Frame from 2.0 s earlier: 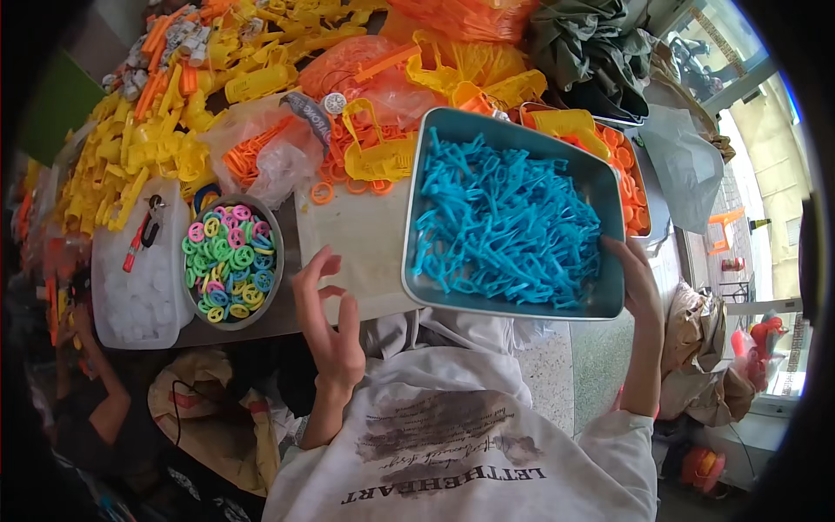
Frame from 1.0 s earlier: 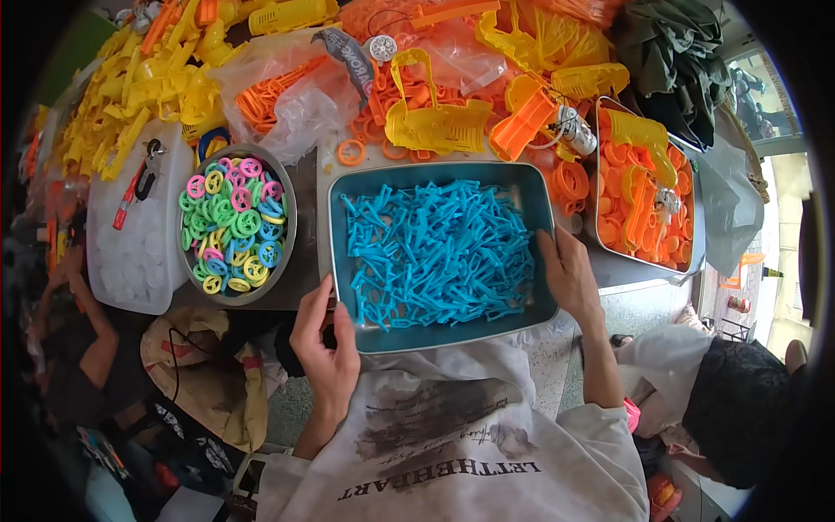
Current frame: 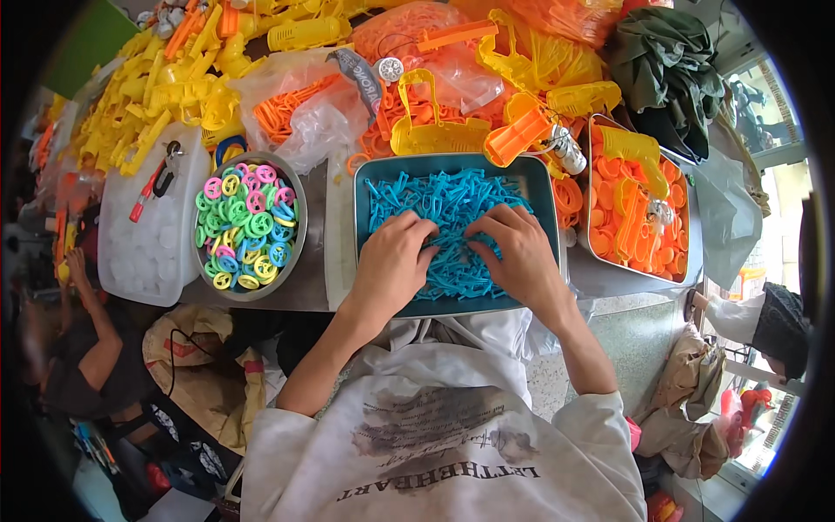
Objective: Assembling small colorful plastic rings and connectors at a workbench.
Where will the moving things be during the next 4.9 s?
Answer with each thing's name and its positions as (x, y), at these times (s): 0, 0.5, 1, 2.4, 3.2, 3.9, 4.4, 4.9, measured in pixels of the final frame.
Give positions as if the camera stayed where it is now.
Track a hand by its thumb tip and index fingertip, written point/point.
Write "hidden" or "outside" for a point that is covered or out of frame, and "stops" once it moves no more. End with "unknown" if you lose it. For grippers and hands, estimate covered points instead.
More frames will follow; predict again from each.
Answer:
small blue plastic connector: hidden (434, 222) (417, 207) (448, 222) (441, 233) stops
small blue plastic connector: hidden (448, 221) (479, 223) (466, 224) (469, 224) (468, 228) stops
left hand: (430, 249)/(432, 234) (437, 231)/(438, 215) (426, 214)/(421, 201) (445, 225)/(446, 215) (449, 238)/(444, 223) (451, 243)/(435, 227) stops
right hand: (476, 250)/(474, 234) (456, 224)/(457, 212) (488, 222)/(481, 215) (478, 234)/(468, 218) (480, 230)/(468, 218) (480, 231)/(470, 218) (476, 237)/(468, 221) (474, 241)/(469, 223)

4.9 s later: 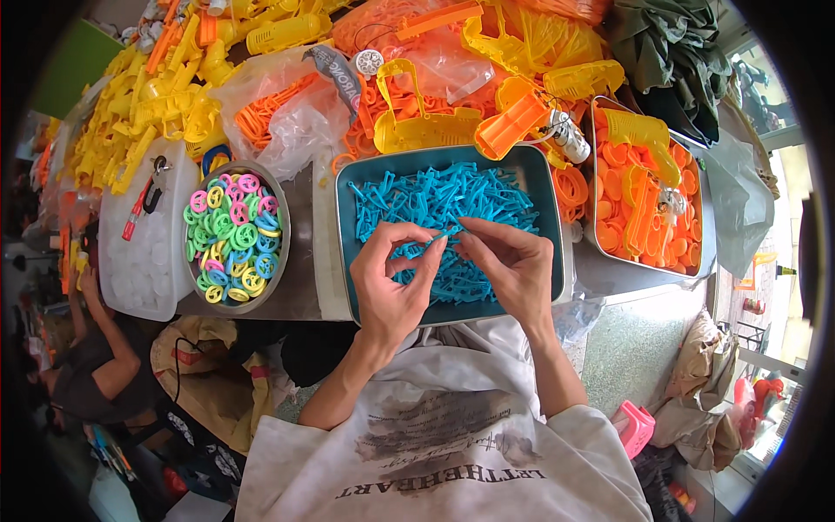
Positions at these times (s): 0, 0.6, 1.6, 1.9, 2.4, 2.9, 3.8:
small blue plastic connector: (432, 238) (425, 240) (380, 247) (391, 256) (396, 247) (405, 247) (377, 234)
small blue plastic connector: hidden hidden hidden hidden (457, 212) (448, 214) (421, 237)
left hand: (440, 243)/(425, 235) (439, 240)/(424, 226) (386, 249)/(374, 236) (402, 255)/(395, 243) (407, 249)/(405, 239) (419, 252)/(413, 242) (391, 232)/(378, 222)
right hand: (468, 241)/(461, 221) (470, 238)/(467, 219) (498, 229)/(497, 214) (447, 250)/(443, 238) (456, 230)/(455, 219) (449, 231)/(443, 210) (431, 256)/(427, 239)

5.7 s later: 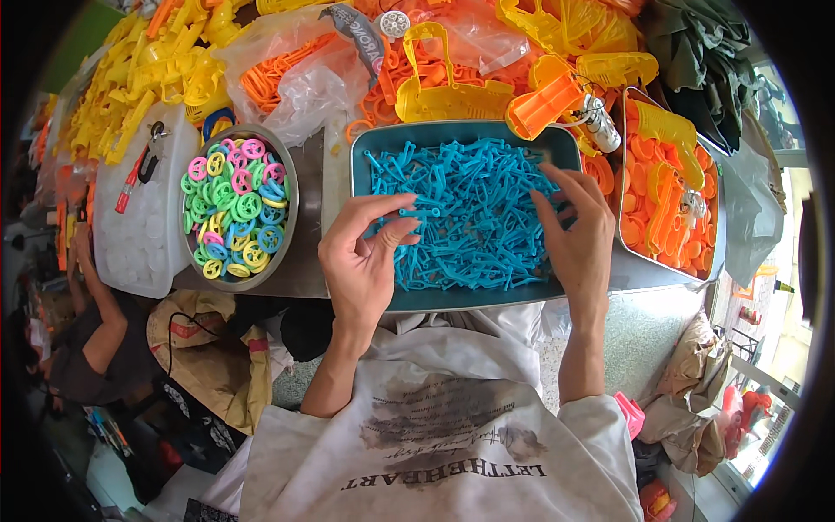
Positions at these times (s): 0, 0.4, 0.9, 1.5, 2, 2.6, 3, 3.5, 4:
small blue plastic connector: (417, 211) (491, 217) (536, 198) (519, 200) (525, 200) (537, 202) (527, 208) stops
small blue plastic connector: hidden hidden hidden hidden hidden hidden (481, 209) (497, 207) (501, 208)
left hand: (413, 219)/(411, 200) (484, 228)/(482, 210) (477, 219)/(472, 207) (492, 220)/(494, 205) (480, 206)/(488, 189) (476, 219)/(478, 206) (477, 196)/(470, 192) (491, 199)/(493, 199) (498, 208)/(512, 199)
right hand: (541, 198)/(545, 174) (509, 220)/(503, 204) (545, 198)/(531, 187) (518, 209)/(508, 197) (523, 204)/(515, 198) (535, 205)/(532, 191) (526, 209)/(521, 198) (513, 219)/(511, 204) (514, 220)/(514, 205)

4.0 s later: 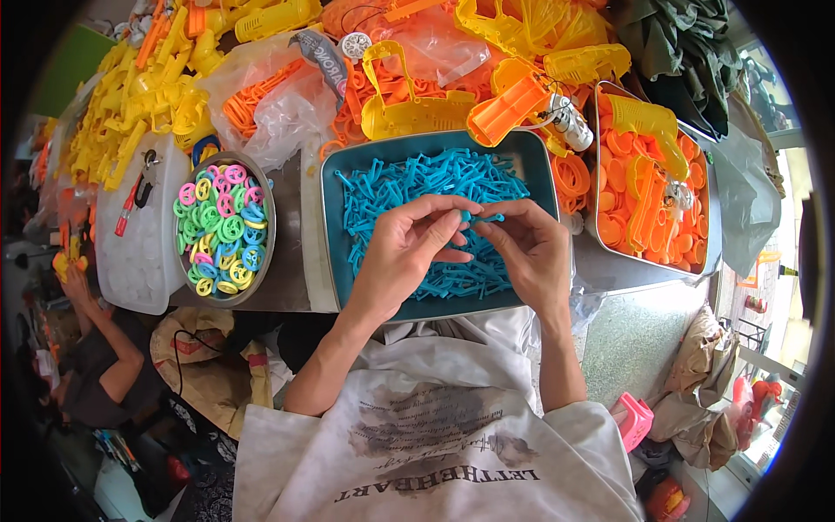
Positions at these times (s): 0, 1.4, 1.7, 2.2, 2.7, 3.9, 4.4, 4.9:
left hand: (462, 217)/(478, 207) (461, 206)/(456, 206) (464, 202)/(459, 205) (469, 208)/(460, 214) (452, 259)/(449, 246) (439, 251)/(447, 239) (462, 214)/(469, 195) (461, 217)/(463, 203)

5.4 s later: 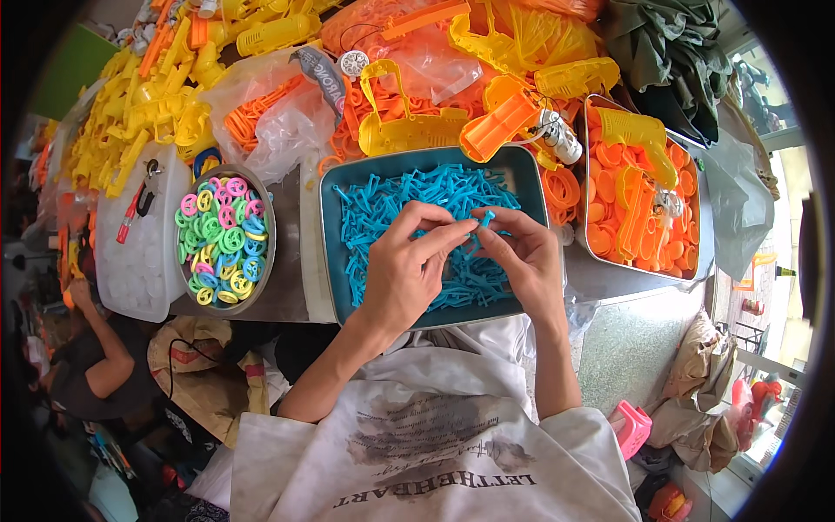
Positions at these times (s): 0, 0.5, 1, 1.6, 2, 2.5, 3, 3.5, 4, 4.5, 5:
small blue plastic connector: (485, 221) (485, 222) (483, 224) (486, 230) (479, 228) (470, 229) (461, 222) (462, 235) (458, 233) (459, 219) (447, 230)
small blue plastic connector: (470, 232) (468, 230) (469, 243) (474, 253) (464, 250) (455, 252) (439, 233) (433, 246) (429, 244) (430, 235) (426, 237)
left hand: (453, 238)/(469, 222) (453, 238)/(460, 228) (452, 241)/(459, 231) (446, 245)/(468, 240) (436, 240)/(456, 242) (418, 244)/(446, 238) (430, 241)/(430, 217) (426, 243)/(442, 214) (421, 241)/(434, 214) (425, 235)/(430, 209) (430, 241)/(433, 216)
right hand: (483, 232)/(475, 211) (484, 232)/(477, 217) (483, 234)/(476, 223) (483, 237)/(478, 233) (472, 236)/(472, 232) (464, 233)/(462, 230) (457, 230)/(454, 224) (451, 243)/(461, 238) (444, 241)/(459, 238) (448, 232)/(459, 227) (457, 242)/(453, 222)

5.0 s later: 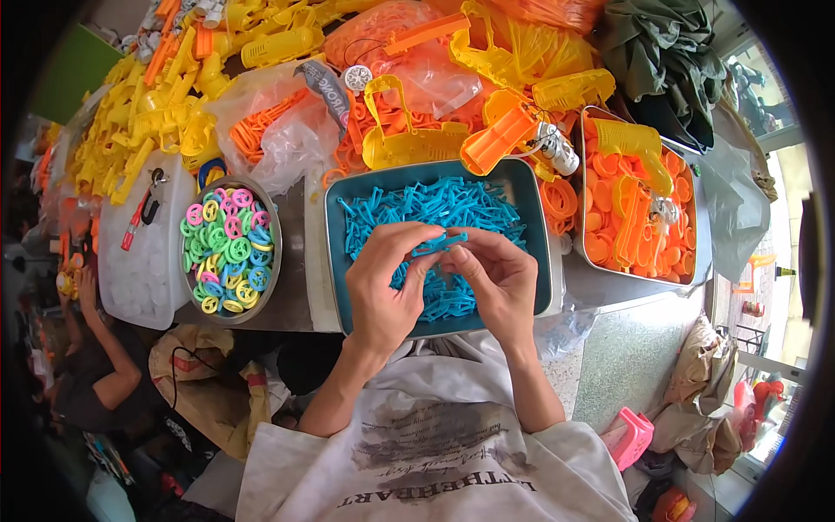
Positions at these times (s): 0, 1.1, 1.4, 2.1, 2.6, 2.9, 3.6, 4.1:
small blue plastic connector: (447, 241) (549, 241) (545, 242) (527, 241) (513, 255) (495, 264) (491, 267) (487, 283)
small blue plastic connector: (428, 248) (538, 254) (534, 255) (522, 255) hidden hidden hidden hidden
small blue plastic connector: hidden hidden hidden hidden (482, 198) (470, 229) (474, 240) (474, 263)
left hand: (432, 252)/(435, 228) (422, 244)/(431, 232) (467, 198)/(474, 183) (458, 210)/(481, 194) (477, 208)/(476, 185) (451, 211)/(459, 205) (458, 225)/(464, 223) (467, 242)/(467, 241)
right hand: (457, 253)/(453, 234) (559, 237)/(539, 226) (556, 238)/(535, 229) (538, 236)/(516, 222) (526, 238)/(504, 232) (498, 245)/(478, 257) (493, 251)/(475, 258) (490, 266)/(471, 276)

